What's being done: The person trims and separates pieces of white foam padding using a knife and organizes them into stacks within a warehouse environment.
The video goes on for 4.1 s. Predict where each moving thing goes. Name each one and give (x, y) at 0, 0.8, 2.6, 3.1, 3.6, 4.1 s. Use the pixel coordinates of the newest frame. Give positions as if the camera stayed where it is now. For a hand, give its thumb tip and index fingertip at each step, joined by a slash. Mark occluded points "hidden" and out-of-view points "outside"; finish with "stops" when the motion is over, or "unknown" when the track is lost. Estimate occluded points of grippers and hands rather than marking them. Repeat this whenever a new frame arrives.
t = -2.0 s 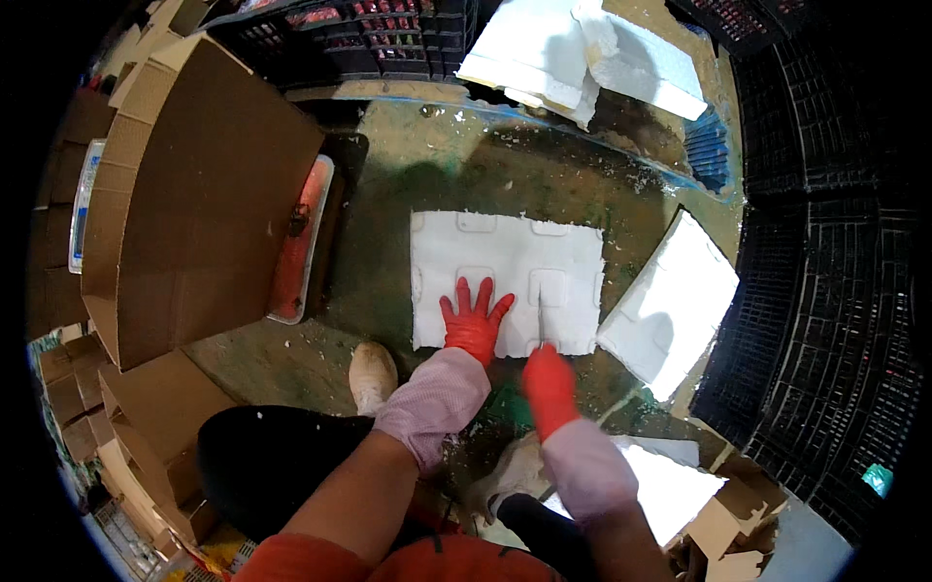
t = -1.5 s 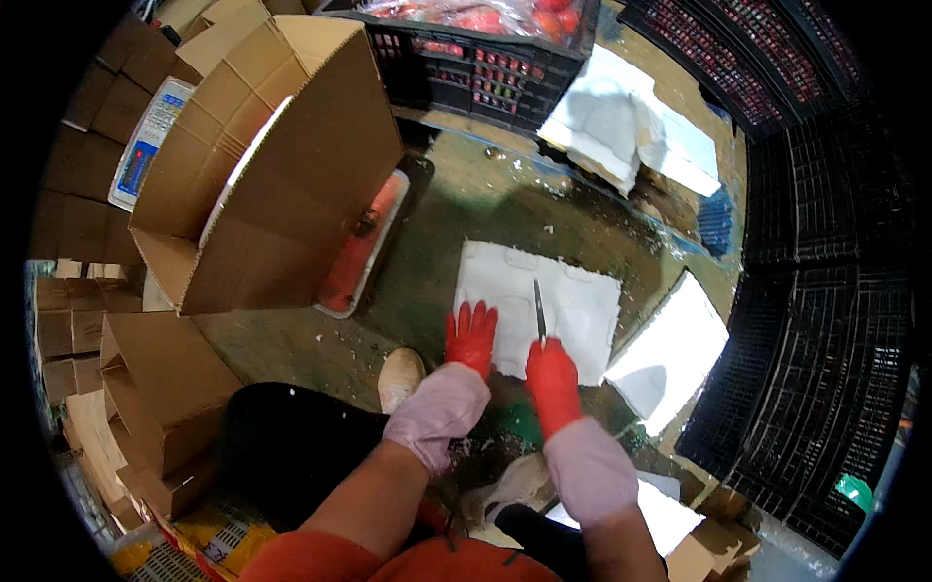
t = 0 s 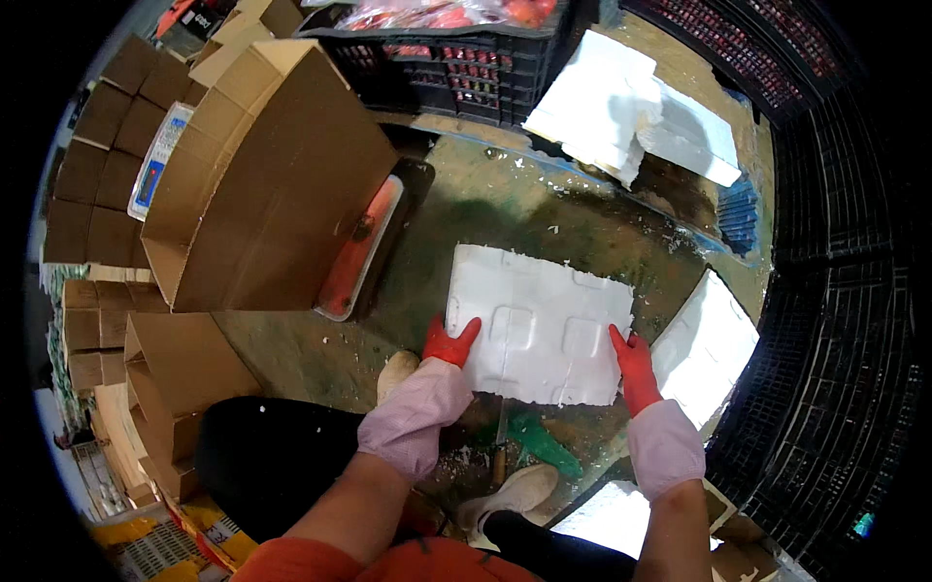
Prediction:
knife with wooden handle: (501, 444) hidden hidden (492, 434) (565, 435) (709, 447)
small white foam sheet: (539, 326) (574, 351) (700, 208) stops
embossed white foam sheet: (705, 346) (705, 346) (631, 332) stops
looped green tape strip: (542, 444) (542, 444) (542, 444) (542, 444) (534, 423) (666, 437)
left hand: (478, 322)/(441, 314) (497, 317)/(505, 327) (547, 336)/(524, 301) (496, 417)/(480, 408) (545, 398)/(538, 399) (572, 423)/(592, 396)
right hand: (612, 330)/(621, 340) (636, 378)/(614, 383) (572, 419)/(572, 423) (526, 445)/(530, 450) (542, 450)/(540, 447) (687, 449)/(690, 443)

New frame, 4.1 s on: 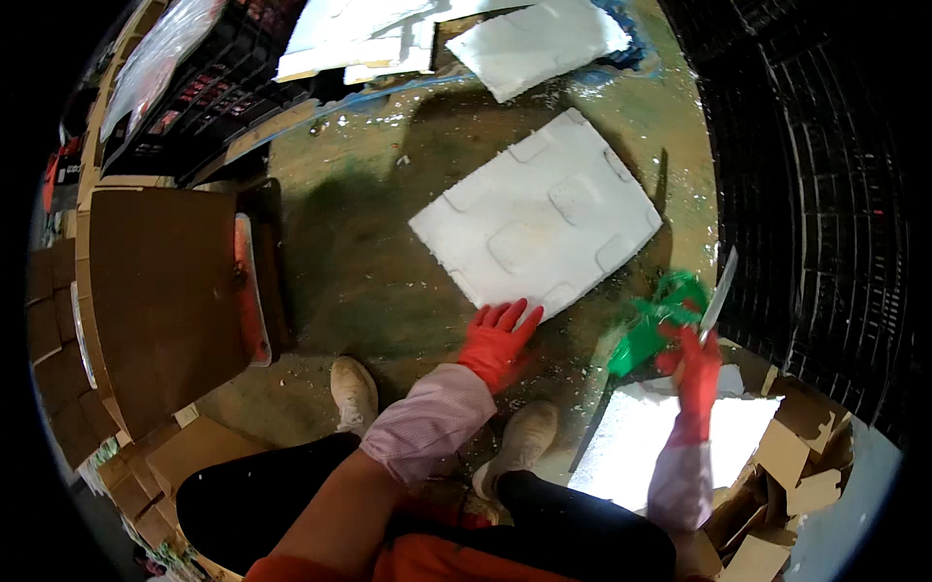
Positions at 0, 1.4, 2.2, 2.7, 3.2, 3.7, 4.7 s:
knife with wooden handle: (712, 313) (563, 251) (510, 218) (567, 397) (439, 225) (501, 414) (560, 381)
embossed white foam sheet: (536, 221) (467, 277) (493, 260) (493, 260) (493, 260) (493, 260) (472, 277)
looped green tape strip: (655, 320) (732, 272) stops
left hand: (536, 351)/(542, 312) (480, 369)/(506, 317) (492, 351)/(497, 290) (491, 342)/(494, 283) (459, 345)/(453, 303) (453, 325)/(451, 298) (377, 294)/(367, 311)
right hand: (686, 327)/(690, 315) (556, 277)/(566, 283) (525, 231)/(534, 245) (580, 410)/(590, 405) (462, 248)/(477, 240) (533, 416)/(546, 410) (570, 244)/(578, 264)

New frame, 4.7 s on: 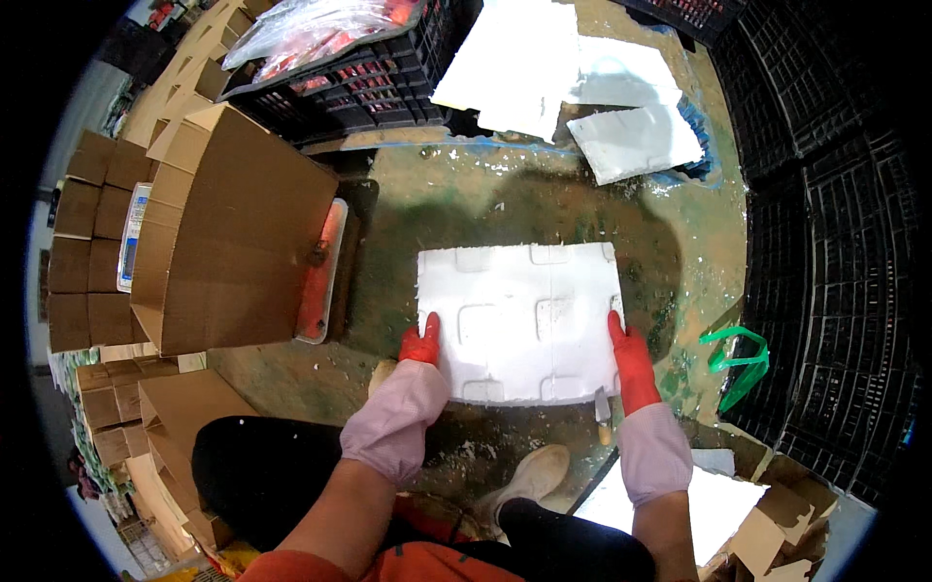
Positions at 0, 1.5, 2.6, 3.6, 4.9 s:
knife with wooden handle: (603, 415) (603, 415) (603, 415) (603, 415) (584, 428)
embossed white foam sheet: (520, 323) (627, 326) (650, 108) stops
large ribbed white foam panel: (699, 509) (699, 509) (675, 511) outside (502, 314)
left hand: (433, 314)/(413, 327) (475, 292)/(484, 307) (560, 442)/(569, 412) (634, 369)/(659, 312) (364, 300)/(343, 275)
right hand: (613, 312)/(613, 332) (662, 335)/(628, 320) (608, 553)/(612, 555) outside (581, 443)/(593, 435)

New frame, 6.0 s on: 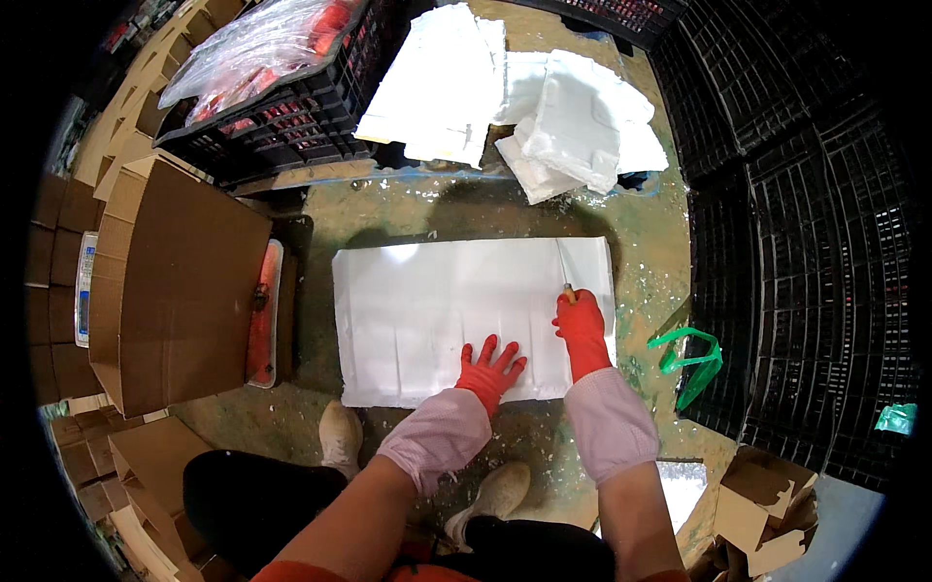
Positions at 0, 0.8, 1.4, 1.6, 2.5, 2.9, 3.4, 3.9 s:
knife with wooden handle: (566, 282) (553, 263) (554, 293) (559, 388) (480, 250) (524, 379) hidden hidden
left hand: (497, 409)/(522, 358) (506, 405)/(518, 359) (511, 404)/(520, 359) (510, 399)/(517, 356) (465, 405)/(461, 348) (460, 404)/(457, 348) (451, 370)/(458, 341) (258, 363)/(246, 322)
right hand: (560, 294)/(568, 296) (552, 279)/(562, 277) (559, 325)/(563, 320) (560, 410)/(566, 405) (480, 275)/(491, 271) (515, 401)/(528, 397) (567, 451)/(576, 447) (613, 390)/(622, 369)

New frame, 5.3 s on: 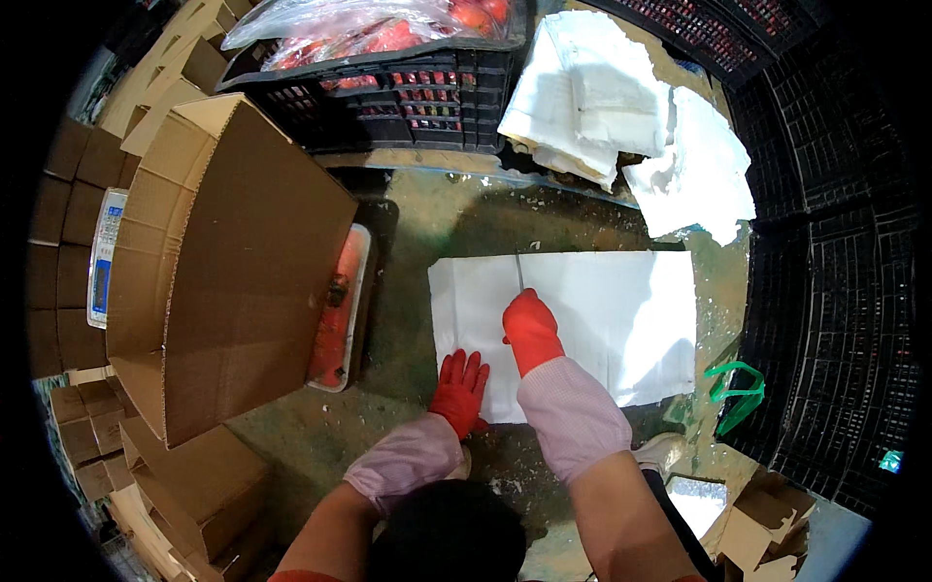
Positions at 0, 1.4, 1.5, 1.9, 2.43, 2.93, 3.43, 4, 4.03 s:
knife with wooden handle: (520, 281) (577, 434) (577, 434) hidden hidden hidden hidden hidden hidden
large ribbed white foam panel: (565, 332) (570, 335) (564, 335) (559, 350) (544, 366) (575, 313) (565, 346) (541, 326) (544, 325)
left hand: (482, 426)/(486, 367) (452, 374)/(419, 340) (441, 364)/(405, 340) (427, 348)/(394, 337) (421, 355)/(407, 353) (435, 357)/(454, 362) (417, 353)/(448, 357) (448, 322)/(461, 326) (463, 321)/(477, 322)
right hand: (517, 312)/(526, 304) (666, 372)/(682, 364) (680, 353)/(702, 345) (681, 361)/(689, 368) (696, 404)/(671, 397) (618, 397)/(609, 399) (646, 416)/(647, 417) (687, 416)/(689, 406) (696, 416)/(699, 403)

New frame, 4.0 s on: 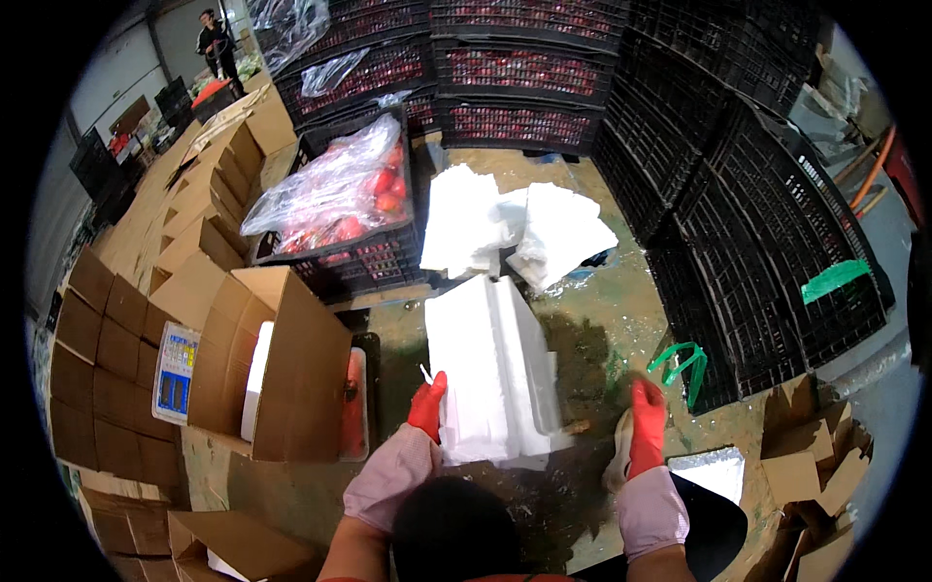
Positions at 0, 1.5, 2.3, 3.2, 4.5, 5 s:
large ribbed white foam panel: (489, 371) (580, 363) (551, 375) (548, 373) (566, 353) (556, 377)
wide green tape strip: hidden (558, 307) (504, 349) (507, 339) (489, 382) (488, 375)
left hand: (436, 379)/(448, 384) (373, 374)/(389, 368) (479, 343)/(471, 329) (479, 356)/(468, 322) (483, 368)/(483, 356) (477, 369)/(483, 360)
right hand: (630, 389)/(633, 382) (632, 390)/(646, 359) (628, 417)/(632, 374) (618, 410)/(620, 392) (614, 406)/(627, 370) (495, 416)/(490, 384)

